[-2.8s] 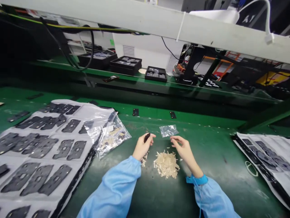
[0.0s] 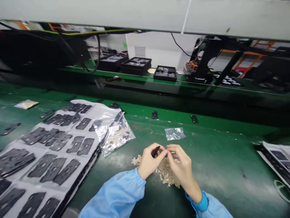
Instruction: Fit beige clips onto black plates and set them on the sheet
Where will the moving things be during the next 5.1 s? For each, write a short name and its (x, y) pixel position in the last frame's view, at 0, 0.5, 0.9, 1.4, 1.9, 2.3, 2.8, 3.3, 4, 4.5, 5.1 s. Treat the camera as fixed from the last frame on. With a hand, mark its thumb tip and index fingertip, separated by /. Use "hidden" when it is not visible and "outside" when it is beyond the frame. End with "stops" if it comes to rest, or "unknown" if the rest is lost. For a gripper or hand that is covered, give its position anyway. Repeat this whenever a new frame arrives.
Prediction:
black plastic plate: (155, 151) (160, 151) (160, 154) (160, 153) (160, 154) (157, 150) (159, 152) (160, 154) (157, 152) (163, 157) (164, 161)
small beige clip: (166, 150) (170, 152) (171, 153) (170, 153) (170, 154) (168, 152) (170, 153) (171, 154) (173, 151) (175, 149) (172, 152)
left hand: (165, 149)/(165, 152) (169, 154)/(169, 157) (169, 156)/(170, 159) (169, 156)/(169, 158) (168, 157)/(169, 159) (166, 153)/(166, 152) (167, 154)/(168, 154) (170, 154)/(170, 155) (165, 152)/(166, 155) (169, 158)/(168, 158) (169, 158)/(175, 153)
right hand: (169, 152)/(166, 151) (174, 154)/(171, 152) (173, 153)/(172, 152) (173, 156)/(169, 156) (174, 155)/(171, 158) (180, 163)/(168, 162) (175, 156)/(172, 154) (173, 155)/(171, 156) (176, 152)/(175, 154) (177, 150)/(176, 152) (173, 154)/(171, 154)

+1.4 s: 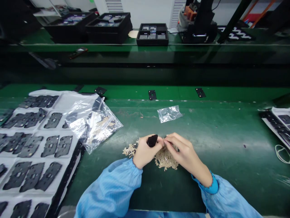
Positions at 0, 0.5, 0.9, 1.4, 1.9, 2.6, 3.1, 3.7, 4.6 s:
black plastic plate: (152, 140) (153, 141) (149, 138) (151, 139) (153, 142) (149, 140) (156, 144) (157, 150) (147, 140)
small beige clip: (164, 139) (165, 140) (162, 137) (164, 138) (165, 140) (168, 137) (169, 134) (166, 138) (168, 137)
left hand: (163, 142)/(164, 144) (162, 143)/(164, 145) (159, 139)/(160, 137) (161, 139)/(163, 139) (164, 140)/(165, 141) (158, 138)/(160, 142) (163, 143)/(163, 144) (163, 145)/(169, 139) (153, 137)/(152, 134)
right hand: (168, 143)/(162, 143) (168, 141)/(166, 144) (176, 147)/(163, 149) (170, 141)/(167, 139) (167, 141)/(166, 142) (171, 138)/(170, 140) (172, 135)/(172, 136) (167, 141)/(166, 140) (170, 139)/(169, 140)

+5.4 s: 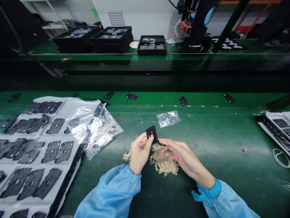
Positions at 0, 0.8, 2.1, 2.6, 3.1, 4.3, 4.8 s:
black plastic plate: (152, 134) (152, 135) (152, 136) (154, 137) (157, 140) (161, 151) (167, 150)
small beige clip: (158, 140) (158, 141) (158, 143) (160, 143) (163, 146) hidden hidden
left hand: (154, 137)/(154, 131) (155, 137)/(154, 132) (155, 137)/(154, 131) (155, 138)/(156, 132) (159, 141)/(160, 134) (159, 143)/(161, 143) (159, 147)/(164, 147)
right hand: (168, 141)/(161, 141) (168, 141)/(160, 141) (167, 141)/(160, 141) (169, 139)/(163, 142) (164, 145)/(164, 146) (166, 147)/(162, 147) (175, 148)/(164, 146)

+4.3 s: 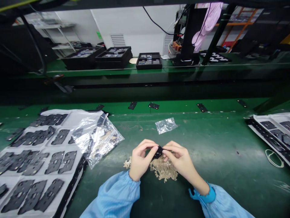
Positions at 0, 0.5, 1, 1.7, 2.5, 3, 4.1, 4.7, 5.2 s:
black plastic plate: (157, 152) (163, 151) (161, 152) (184, 104) (208, 104) stops
black plastic plate: (132, 105) (132, 105) (132, 105) (142, 104) (168, 142) (151, 154) (135, 155) (130, 155) (127, 156)
left hand: (157, 148)/(159, 148) (157, 152)/(162, 151) (160, 153)/(164, 147) (143, 104)/(141, 104) (169, 143)/(170, 136) (157, 143)/(155, 142) (144, 154)/(144, 152) (138, 154)/(139, 150) (136, 154)/(136, 151)
right hand: (164, 151)/(160, 151) (172, 152)/(162, 151) (168, 151)/(160, 152) (188, 107)/(183, 105) (169, 135)/(168, 134) (161, 144)/(155, 144) (163, 144)/(160, 146) stops

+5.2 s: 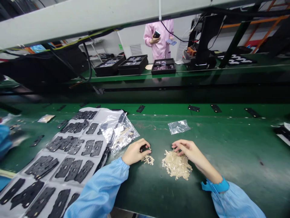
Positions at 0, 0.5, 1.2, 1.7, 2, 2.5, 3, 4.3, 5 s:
black plastic plate: (144, 148) (139, 144) (163, 147) (161, 148) (161, 150) (160, 149) (162, 151) (161, 148) (162, 152)
small beige clip: hidden (149, 149) (174, 147) stops
left hand: (150, 149)/(150, 147) (149, 148)/(148, 146) (174, 147)/(172, 149) (172, 147)/(173, 151) (172, 148)/(173, 151) (170, 148)/(171, 152) (168, 153)/(170, 156) (169, 151)/(170, 149) (171, 151)/(173, 153)
right hand: (175, 142)/(172, 146) (175, 142)/(173, 146) (177, 146)/(176, 148) (175, 146)/(176, 150) (175, 146)/(176, 150) (175, 148)/(173, 149) (175, 152)/(172, 155) (180, 150)/(175, 149) (174, 150)/(173, 153)

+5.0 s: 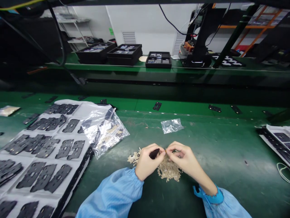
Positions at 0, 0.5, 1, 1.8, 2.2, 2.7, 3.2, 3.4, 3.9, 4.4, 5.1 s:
black plastic plate: (154, 153) (152, 151) (158, 156) (156, 158) (152, 151) (147, 148) (153, 140) (153, 140) (153, 140) (155, 141) (158, 143)
small beige clip: (165, 150) (165, 152) (171, 145) (165, 148) (165, 149) (167, 147) (160, 146) (160, 147) (160, 147) (162, 148) (163, 151)
left hand: (163, 152)/(166, 155) (159, 152)/(163, 155) (163, 156)/(162, 160) (163, 152)/(168, 148) (164, 149)/(166, 151) (152, 146)/(151, 144) (155, 141)/(154, 136) (155, 140)/(154, 136) (156, 141)/(154, 137) (158, 142)/(156, 138) (160, 145)/(160, 140)
right hand: (167, 152)/(166, 155) (168, 152)/(167, 156) (173, 144)/(173, 146) (167, 150)/(165, 150) (167, 150)/(167, 150) (170, 148)/(168, 149) (168, 149)/(161, 148) (168, 149)/(161, 147) (167, 149)/(161, 147) (168, 147)/(163, 147) (164, 150)/(164, 151)

